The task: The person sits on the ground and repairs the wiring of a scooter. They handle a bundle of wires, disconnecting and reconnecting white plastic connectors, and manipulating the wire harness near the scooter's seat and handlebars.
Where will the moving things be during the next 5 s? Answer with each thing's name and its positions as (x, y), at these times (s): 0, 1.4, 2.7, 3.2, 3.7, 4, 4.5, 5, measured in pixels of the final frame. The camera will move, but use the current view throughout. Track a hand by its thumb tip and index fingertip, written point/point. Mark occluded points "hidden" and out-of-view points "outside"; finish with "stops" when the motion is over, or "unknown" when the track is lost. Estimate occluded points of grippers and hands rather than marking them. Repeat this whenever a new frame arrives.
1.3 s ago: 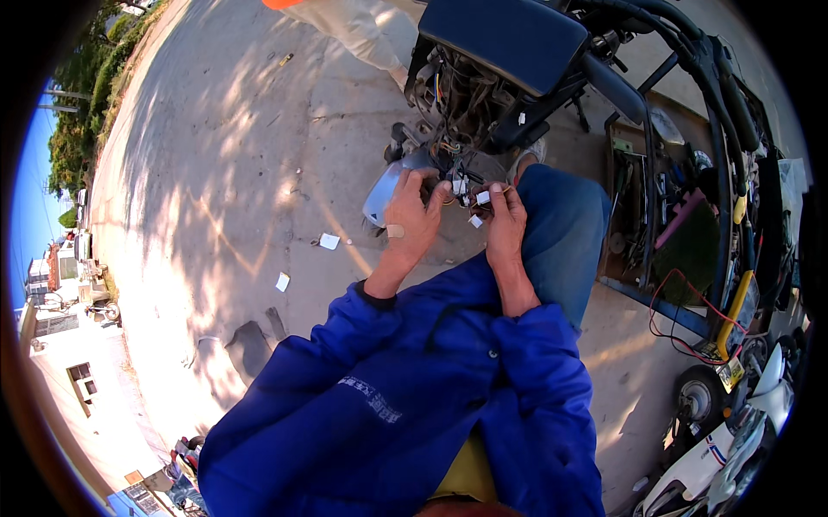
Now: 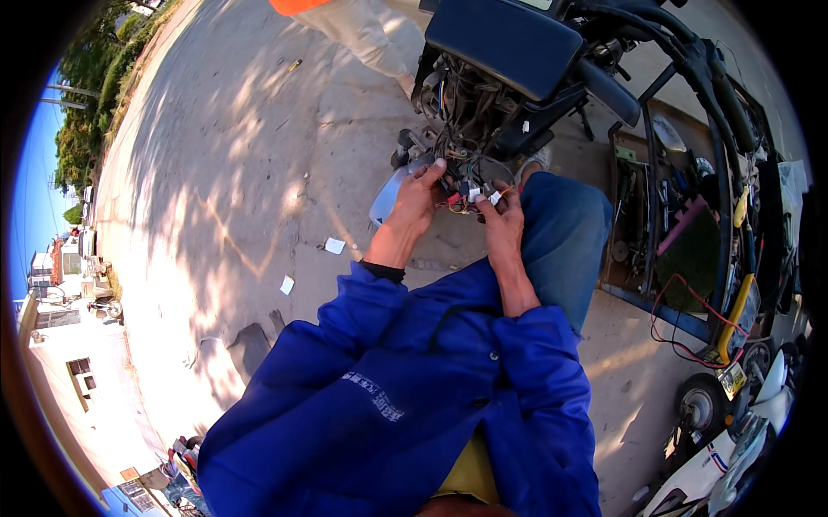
left hand: (442, 160)/(449, 166) (439, 166)/(451, 157) (465, 162)/(450, 154) (463, 159)/(449, 157) (442, 181)/(436, 163) (433, 190)/(423, 171) (465, 218)/(463, 204) (474, 232)/(476, 203)
right hand: (480, 197)/(493, 183) (479, 194)/(498, 179) (476, 196)/(487, 184) (477, 191)/(481, 185) (486, 192)/(483, 186) (489, 194)/(479, 189) (497, 194)/(482, 188) (489, 190)/(481, 189)

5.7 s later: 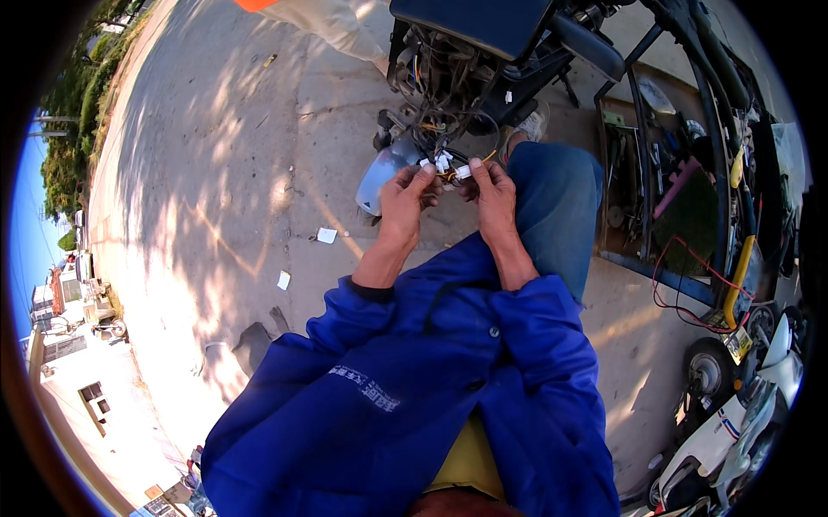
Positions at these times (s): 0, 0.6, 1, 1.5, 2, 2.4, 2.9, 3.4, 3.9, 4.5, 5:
left hand: (428, 168)/(433, 172) (440, 180)/(436, 175) (447, 169)/(443, 155) (454, 177)/(455, 157) (449, 177)/(449, 162) (452, 185)/(451, 174) (444, 166)/(440, 158) (439, 176)/(443, 172) (407, 98)/(410, 103) (421, 88)/(417, 92) (430, 85)/(425, 91)
right hand: (473, 161)/(466, 170) (487, 157)/(475, 164) (483, 156)/(472, 163) (473, 152)/(470, 158) (465, 159)/(461, 159) (473, 158)/(465, 158) (451, 178)/(454, 168) (452, 183)/(454, 167) (458, 177)/(459, 165) stops

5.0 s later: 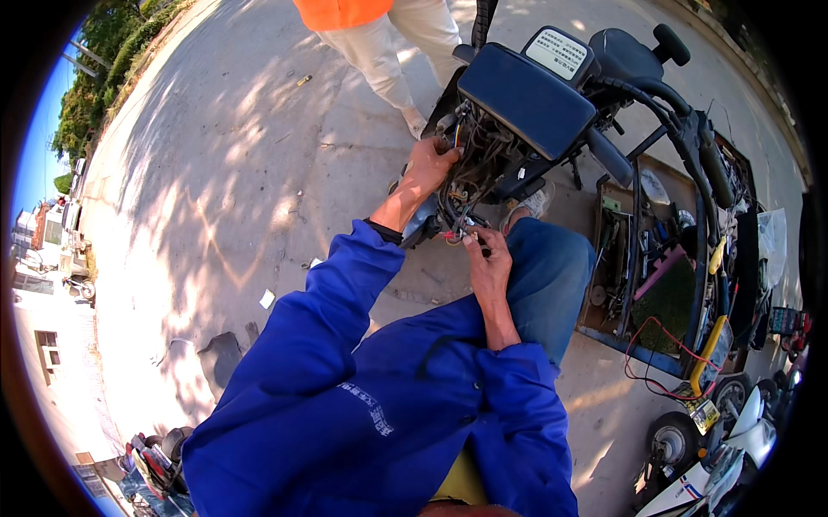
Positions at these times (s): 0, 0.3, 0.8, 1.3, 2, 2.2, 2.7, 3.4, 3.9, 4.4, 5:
wire harness bundle with white connectors: (459, 226) (461, 225) (464, 228) (473, 240) (472, 232) stops
left hand: (460, 151)/(454, 154) (458, 148)/(448, 150) (451, 151)/(442, 142) (467, 250)/(467, 228) (467, 230)/(465, 225) (456, 180)/(452, 168) (440, 104)/(442, 96) (444, 105)/(446, 98) (458, 93)/(463, 87) (459, 96)/(463, 88) (452, 248)/(452, 235)
right hand: (470, 238)/(474, 230) (472, 240)/(475, 230) (477, 232)/(478, 227) (491, 227)/(486, 230) (482, 232)/(479, 227) (498, 220)/(513, 210) (512, 167)/(525, 158) (516, 169)/(529, 154) (520, 168)/(526, 160) (521, 173)/(534, 157) (497, 231)/(505, 215)

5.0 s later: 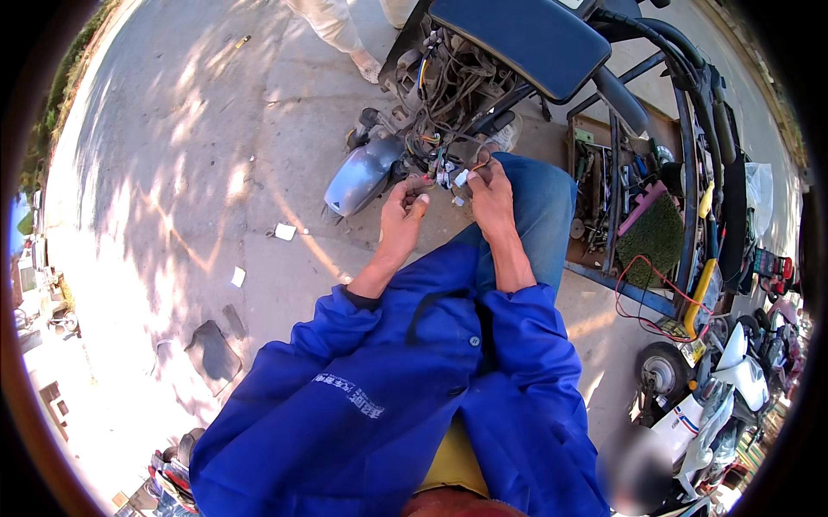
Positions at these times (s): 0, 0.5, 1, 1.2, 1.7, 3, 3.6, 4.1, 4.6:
wire harness bundle with white connectors: (448, 177) (449, 182) (448, 177) (442, 175) (428, 166) (433, 165) (456, 174) (436, 163) (433, 171)
left hand: (426, 196)/(423, 181) (448, 207)/(438, 171) (441, 188)/(436, 167) (435, 181)/(430, 167) (420, 157)/(417, 156) (422, 155)/(415, 153) (474, 202)/(472, 179) (583, 282)/(582, 282) (593, 495)/(619, 487)
right hand: (473, 172)/(479, 154) (471, 167)/(463, 170) (471, 162)/(462, 168) (470, 163)/(459, 167) (458, 171)/(458, 158) (448, 177)/(451, 159) (438, 170)/(442, 151) (444, 166)/(444, 148) (441, 180)/(439, 161)

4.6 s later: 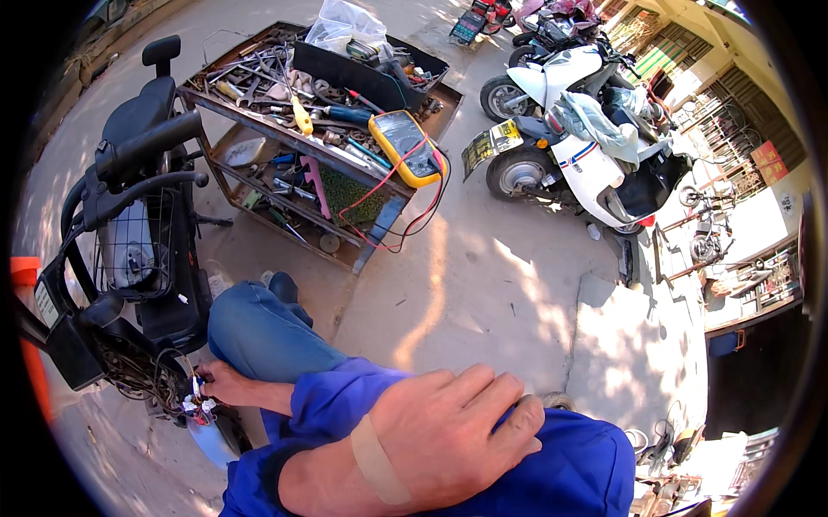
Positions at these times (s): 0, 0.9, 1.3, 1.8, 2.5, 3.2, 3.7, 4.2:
left hand: (519, 443)/(527, 413) (516, 458)/(511, 408) (491, 488)/(471, 429) (551, 476)/(540, 419) (533, 482)/(519, 419) (484, 486)/(463, 430) (513, 458)/(484, 449) (257, 422)/(239, 404)

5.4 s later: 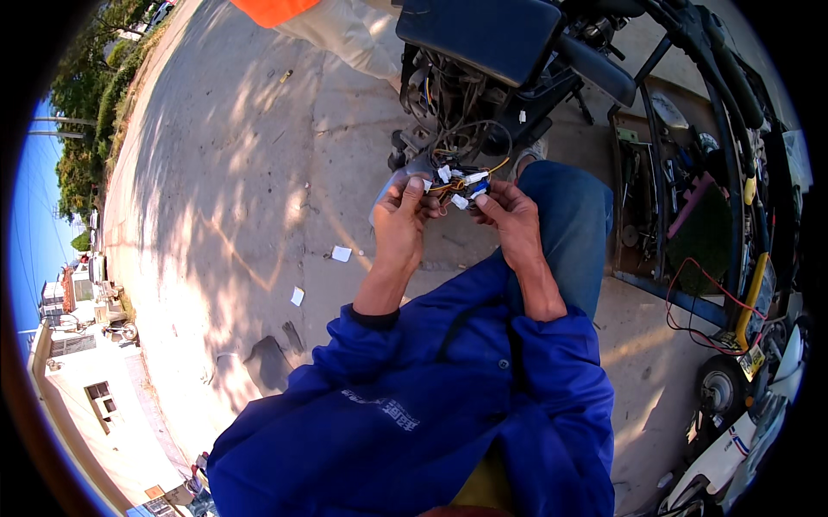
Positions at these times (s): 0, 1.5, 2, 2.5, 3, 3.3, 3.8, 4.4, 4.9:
left hand: (414, 179)/(425, 179) (438, 197)/(440, 192) (470, 196)/(463, 174) (454, 184)/(450, 172) (453, 184)/(457, 174) (448, 184)/(452, 173) (458, 188)/(459, 180) (459, 183)/(457, 180) (457, 172)/(454, 164)

